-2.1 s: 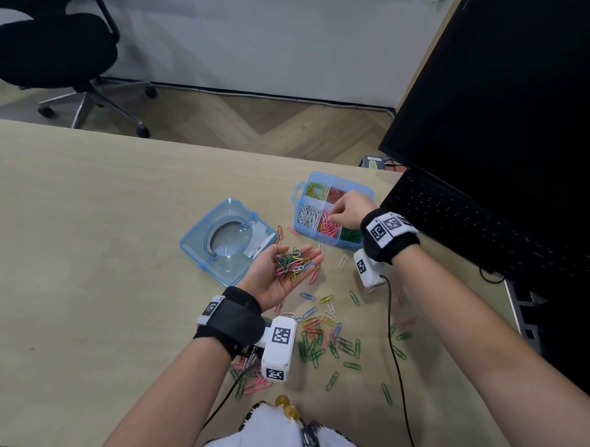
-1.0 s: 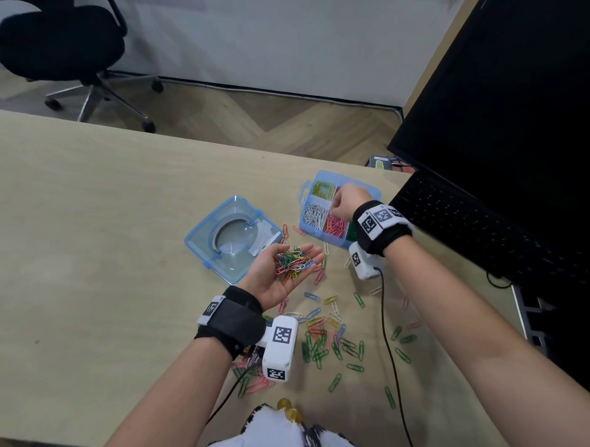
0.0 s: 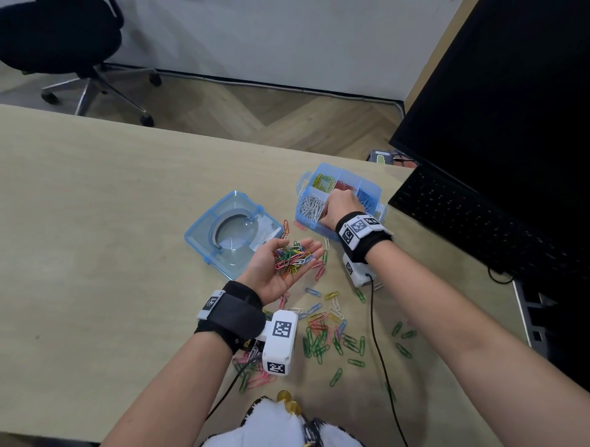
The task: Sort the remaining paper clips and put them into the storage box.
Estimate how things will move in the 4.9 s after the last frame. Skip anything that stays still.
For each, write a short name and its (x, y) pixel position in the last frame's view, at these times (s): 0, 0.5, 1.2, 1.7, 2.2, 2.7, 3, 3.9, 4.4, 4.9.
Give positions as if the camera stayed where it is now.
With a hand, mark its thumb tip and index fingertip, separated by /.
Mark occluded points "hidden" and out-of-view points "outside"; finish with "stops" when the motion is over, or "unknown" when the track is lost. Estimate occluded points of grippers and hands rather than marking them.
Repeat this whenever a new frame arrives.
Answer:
left hand: (292, 244)/(315, 243) (286, 246)/(308, 245) stops
right hand: (321, 219)/(326, 215) (328, 223)/(331, 214) (335, 215)/(338, 208) (347, 205)/(339, 205) (336, 216)/(330, 213) (340, 218)/(333, 219) (343, 214)/(338, 214) (334, 222)/(326, 219) (336, 215)/(336, 212) (338, 169)/(341, 167)

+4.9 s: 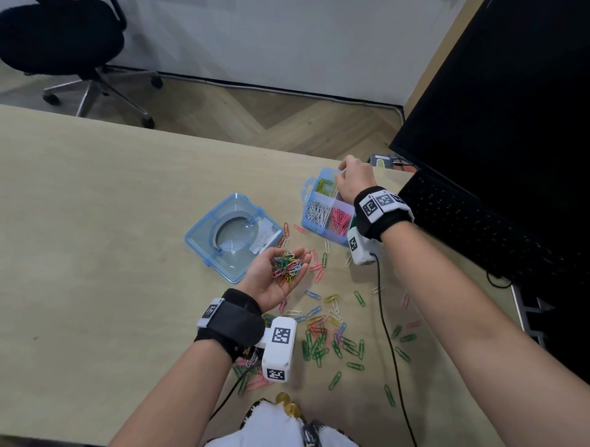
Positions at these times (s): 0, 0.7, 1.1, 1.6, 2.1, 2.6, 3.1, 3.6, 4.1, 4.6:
handful of mixed-colour paper clips: (287, 267) (283, 265) (282, 265) (283, 266) (284, 266) (287, 267) (256, 288) (192, 304) (208, 304) (291, 302)
left hand: (287, 252)/(305, 250) (284, 251)/(301, 248) (284, 251)/(301, 248) (285, 252)/(301, 248) (285, 253)/(302, 249) (292, 249)/(302, 250) (259, 272)/(271, 272) (196, 285)/(207, 288) (215, 287)/(224, 282) (294, 278)/(321, 277)
right hand: (339, 173)/(341, 171) (330, 226)/(326, 228) (320, 222)/(321, 216) (325, 221)/(322, 217) (326, 219)/(328, 220) (329, 222)/(327, 221) (329, 221)/(329, 219) (338, 217)/(338, 217) (368, 181)/(362, 189) (312, 302)/(305, 290)

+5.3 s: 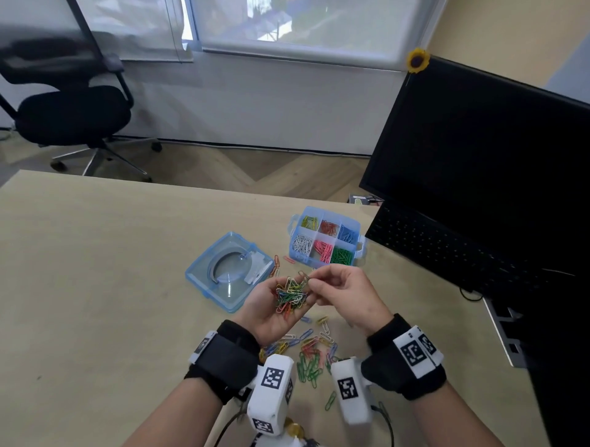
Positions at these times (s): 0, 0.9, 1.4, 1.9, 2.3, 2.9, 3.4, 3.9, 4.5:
handful of mixed-colour paper clips: (290, 295) (292, 279) (298, 278) (290, 279) (286, 280) (298, 274) (307, 284) (305, 285) (290, 272)
left hand: (292, 282)/(309, 278) (294, 266)/(314, 267) (299, 266)/(318, 261) (292, 268)/(309, 261) (287, 269)/(304, 262) (295, 264)/(313, 262) (309, 273)/(324, 277) (304, 274)/(321, 274) (288, 267)/(303, 260)
right hand: (309, 284)/(306, 280) (300, 272)/(298, 262) (329, 252)/(327, 255) (354, 231)/(341, 239) (331, 248)/(325, 244) (312, 255)/(309, 252) (319, 274)/(318, 274) (343, 265)/(335, 263) (302, 246)/(295, 242)

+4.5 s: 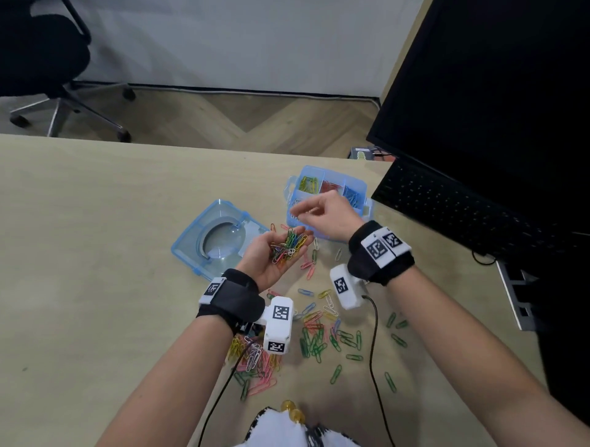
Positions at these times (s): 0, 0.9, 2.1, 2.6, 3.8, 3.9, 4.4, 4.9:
green paper clip: hidden (296, 238) (315, 221) (336, 184) hidden hidden hidden hidden
left hand: (286, 241)/(303, 231) (277, 235)/(298, 231) (285, 237)/(306, 235) (286, 238)/(308, 233) (293, 235)/(315, 230) (291, 233)/(311, 232) (291, 235)/(311, 234) (284, 234)/(294, 234)
right hand: (302, 216)/(293, 211) (298, 244)/(291, 229) (314, 229)/(311, 219) (325, 194)/(332, 190) (322, 219)/(314, 212) (309, 238)/(301, 225) (300, 243)/(297, 238) (312, 222)/(295, 231)

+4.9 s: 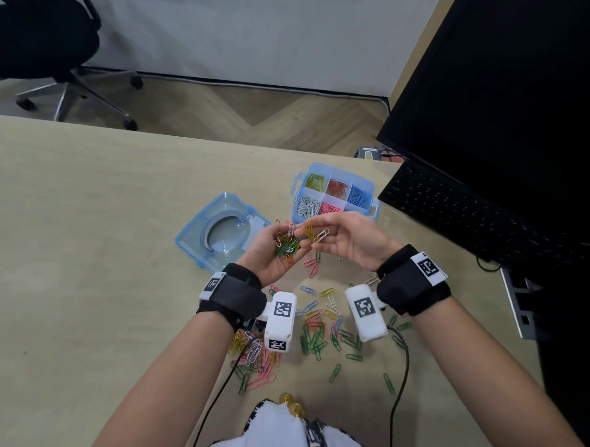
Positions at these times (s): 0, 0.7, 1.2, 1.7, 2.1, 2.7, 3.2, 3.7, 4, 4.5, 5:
handful of mixed-colour paper clips: (287, 243) (285, 243) (283, 241) (280, 240) (282, 241) (281, 242) (276, 241) (275, 239) (273, 239) (278, 236) (283, 238)
yellow paper clip: (310, 231) (326, 177) hidden hidden hidden hidden hidden hidden hidden hidden hidden
white paper clip: (321, 236) (332, 181) (343, 178) (322, 186) (336, 185) (324, 201) hidden hidden hidden hidden hidden
left hand: (290, 230)/(300, 231) (283, 232)/(306, 228) (281, 231)/(302, 226) (278, 231)/(300, 226) (279, 233)/(301, 227) (280, 233)/(301, 227) (274, 232)/(294, 225) (273, 232)/(293, 224) (271, 230)/(291, 223) (276, 227)/(297, 221) (281, 222)/(302, 223)
right hand: (320, 219)/(302, 228) (333, 184)/(325, 173) (340, 173)/(336, 169) (324, 172)/(311, 183) (334, 178)/(322, 178) (327, 202)/(313, 199) (304, 201)/(315, 192) (311, 194)/(311, 194) (314, 187)/(311, 191) (312, 169)/(314, 164) (304, 232)/(296, 222)

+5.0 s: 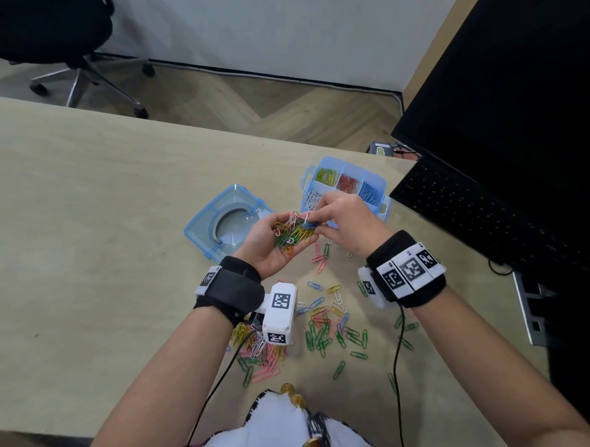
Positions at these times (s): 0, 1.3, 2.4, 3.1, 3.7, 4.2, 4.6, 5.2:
handful of mixed-colour paper clips: (292, 233) (297, 232) (294, 236) (292, 236) (296, 238) (298, 236) (313, 235) (304, 240)
few green paper clips: hidden hidden (319, 228) (337, 217) (365, 180) hidden hidden hidden
pink paper clip: hidden hidden hidden hidden hidden hidden (324, 222) (330, 201)
left hand: (291, 217)/(312, 218) (297, 213)/(309, 217) (292, 214)/(310, 216) (302, 215)/(309, 216) (304, 221)/(311, 222) (304, 218)/(313, 220) (319, 218)/(333, 221) (307, 222)/(326, 227)
right hand: (314, 228)/(306, 217) (294, 243)/(293, 222) (324, 221)/(313, 219) (340, 211)/(333, 209) (363, 174)/(360, 173) (369, 198)/(364, 194) (327, 227)/(322, 212) (329, 198)/(328, 195)

